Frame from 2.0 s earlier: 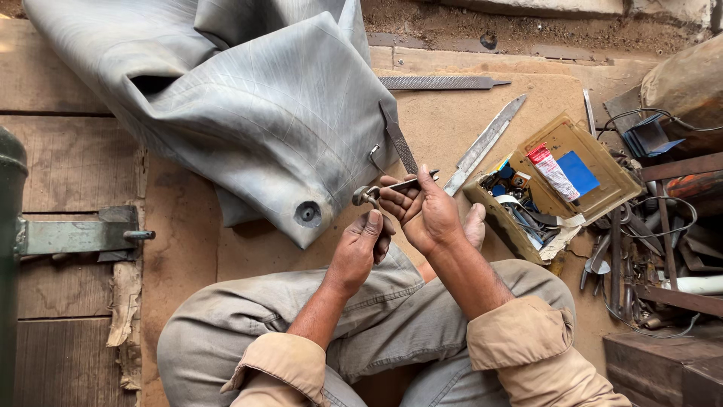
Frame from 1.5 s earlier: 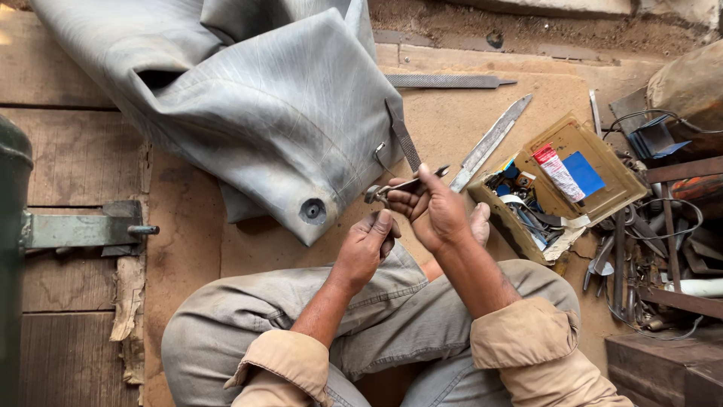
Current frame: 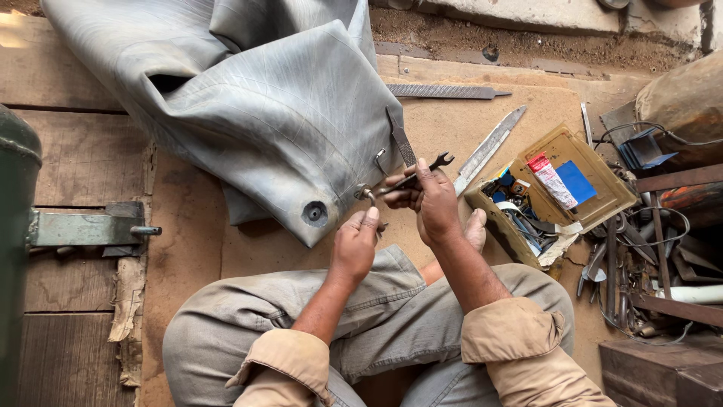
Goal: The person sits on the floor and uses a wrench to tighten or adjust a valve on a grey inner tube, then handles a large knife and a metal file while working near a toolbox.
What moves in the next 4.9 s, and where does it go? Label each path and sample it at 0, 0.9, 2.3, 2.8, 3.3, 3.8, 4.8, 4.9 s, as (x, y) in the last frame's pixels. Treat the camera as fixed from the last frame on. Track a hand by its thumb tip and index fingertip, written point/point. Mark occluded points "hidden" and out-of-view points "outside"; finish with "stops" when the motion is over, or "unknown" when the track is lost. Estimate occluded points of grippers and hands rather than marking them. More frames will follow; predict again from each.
small open-ended wrench: (413, 176) (410, 230) stops
bent metal valve stem with round base: (367, 196) (369, 197) (369, 197) (380, 196) (401, 247) (376, 191) (445, 151) (459, 146)
left hand: (372, 209)/(379, 231) (377, 215)/(373, 224) (377, 214)/(370, 229) (387, 218)/(386, 227) (415, 267)/(413, 269) (383, 217)/(395, 234) (385, 210)/(393, 218) (383, 215)/(388, 219)
right hand: (422, 162)/(408, 172) (376, 191)/(371, 196) (377, 195)/(374, 185) (418, 166)/(411, 166) (421, 166)/(412, 167) (410, 175)/(396, 173) (467, 136)/(468, 126) (480, 135)/(482, 124)

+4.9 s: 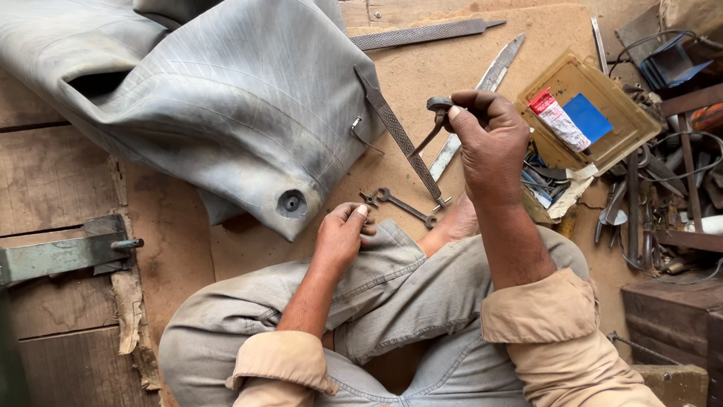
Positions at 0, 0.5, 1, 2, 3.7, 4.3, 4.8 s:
bent metal valve stem with round base: (430, 128) (400, 158) (356, 205) (344, 242) (324, 243) (333, 246) (331, 259)
left hand: (363, 209)/(370, 211) (357, 194)/(357, 177) (369, 217)/(352, 175) (351, 243)/(354, 248) (334, 248)/(334, 237) (342, 246)/(345, 238) (338, 252)/(342, 245)
right hand: (454, 111)/(454, 98) (415, 134)/(411, 125) (365, 177)/(363, 171) (662, 372)/(677, 358) (593, 406)/(583, 349) unknown

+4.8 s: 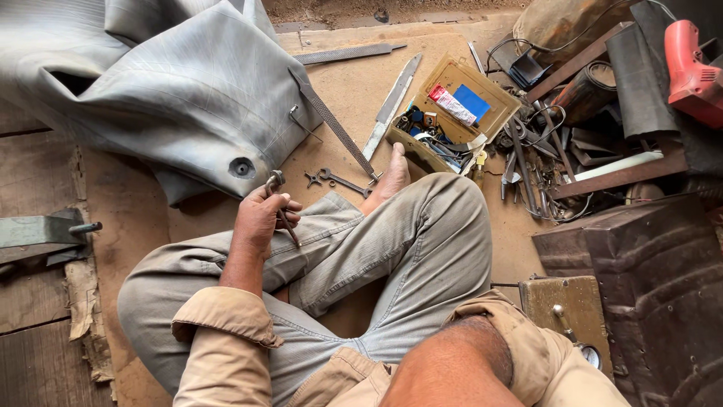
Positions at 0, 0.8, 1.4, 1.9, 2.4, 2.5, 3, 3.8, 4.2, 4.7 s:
bent metal valve stem with round base: (279, 203) (280, 201) (276, 204) (274, 183) (282, 204) (284, 207) (295, 208) (288, 197) (289, 196) (288, 190)
small bundle of brown sticks: hidden hidden (601, 325) (575, 314) (574, 322) (574, 322) hidden hidden hidden hidden
left hand: (284, 195)/(287, 192) (285, 195)/(288, 190) (276, 203)/(277, 200) (286, 189)/(283, 188) (289, 199)/(292, 195) (290, 199)/(293, 196) (300, 206)/(304, 193) (293, 195)/(297, 182) (292, 194)/(294, 173) (290, 192)/(291, 171)
right hand: outside outside/(503, 401) (599, 335)/(609, 318) (571, 341)/(580, 335) (559, 352)/(561, 341) (559, 352)/(562, 342) (509, 290)/(504, 281) unknown

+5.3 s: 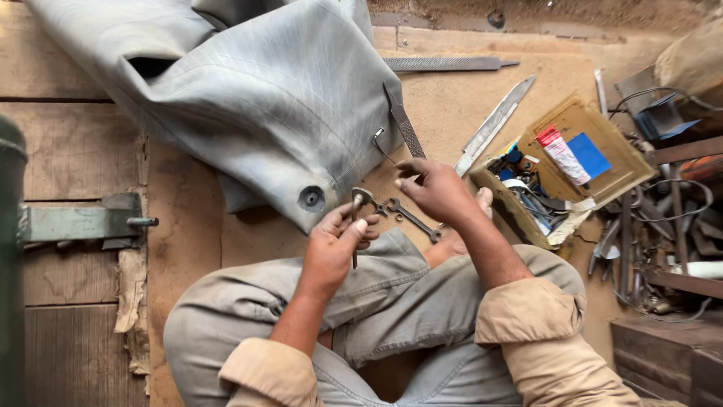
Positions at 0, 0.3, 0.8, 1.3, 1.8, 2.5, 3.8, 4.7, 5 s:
bent metal valve stem with round base: (357, 215) (361, 211) (362, 210) (359, 207) (347, 226) stops
thin bent metal pick: (382, 147) (382, 147) (382, 147) (392, 148) (406, 151) (385, 178) stops
left hand: (361, 222)/(363, 203) (368, 224)/(360, 197) (370, 225)/(356, 195) (364, 216)/(361, 200) (342, 209)/(355, 199) stops
right hand: (399, 183)/(400, 165) (391, 191)/(394, 171) (389, 182)/(397, 153) (387, 179)/(391, 170) (387, 167)/(389, 156) (363, 199)/(359, 191) stops

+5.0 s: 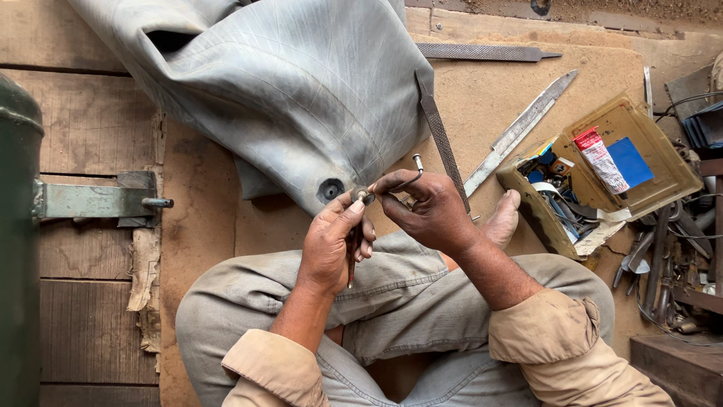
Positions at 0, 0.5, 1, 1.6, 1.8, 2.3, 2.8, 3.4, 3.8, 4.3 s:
bent metal valve stem with round base: (357, 220) (357, 220) (362, 206) stops
left hand: (356, 203)/(369, 193) (357, 203)/(371, 192) (365, 206)/(371, 190) (371, 209)/(371, 190) (372, 209)/(372, 190) (371, 210)/(370, 191) (371, 210)/(370, 191) (370, 210)/(369, 192) (370, 211)/(370, 192) (377, 213)/(364, 186)

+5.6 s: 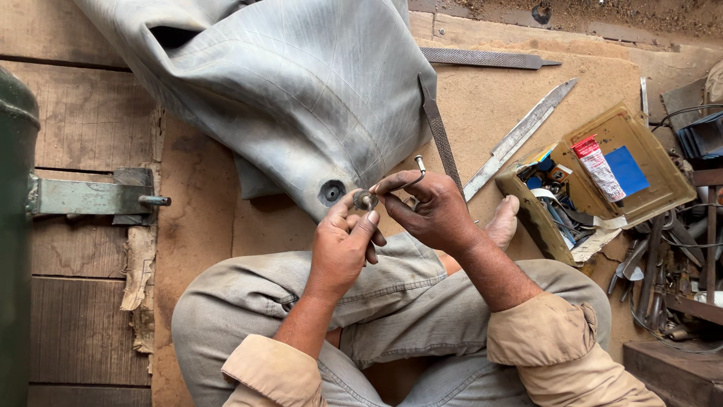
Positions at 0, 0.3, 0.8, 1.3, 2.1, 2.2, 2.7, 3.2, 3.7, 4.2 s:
bent metal valve stem with round base: (366, 206) (358, 220) (351, 226) (353, 224) (559, 326) (567, 333) (468, 215) (374, 177) (367, 153) (374, 151)
thin bent metal pick: (409, 181) (409, 183) (404, 193) (440, 163) (619, 108) (627, 109) (590, 119) (490, 145) (484, 129) (459, 147)
left hand: (375, 212)/(371, 192) (356, 205)/(371, 195) (344, 201)/(366, 193) (347, 203)/(365, 197) (566, 364)/(516, 260) (577, 373)/(519, 264) (482, 242)/(453, 187) (387, 199)/(383, 162) (380, 172)/(373, 140) (387, 167)/(376, 140)
right hand: (384, 199)/(381, 190) (384, 200)/(382, 191) (378, 206)/(375, 198) (408, 183)/(405, 173) (593, 105)/(592, 98) (599, 104)/(599, 97) (572, 121)/(566, 116) (474, 142)/(466, 137) (465, 133)/(460, 125) (434, 151)/(429, 138)

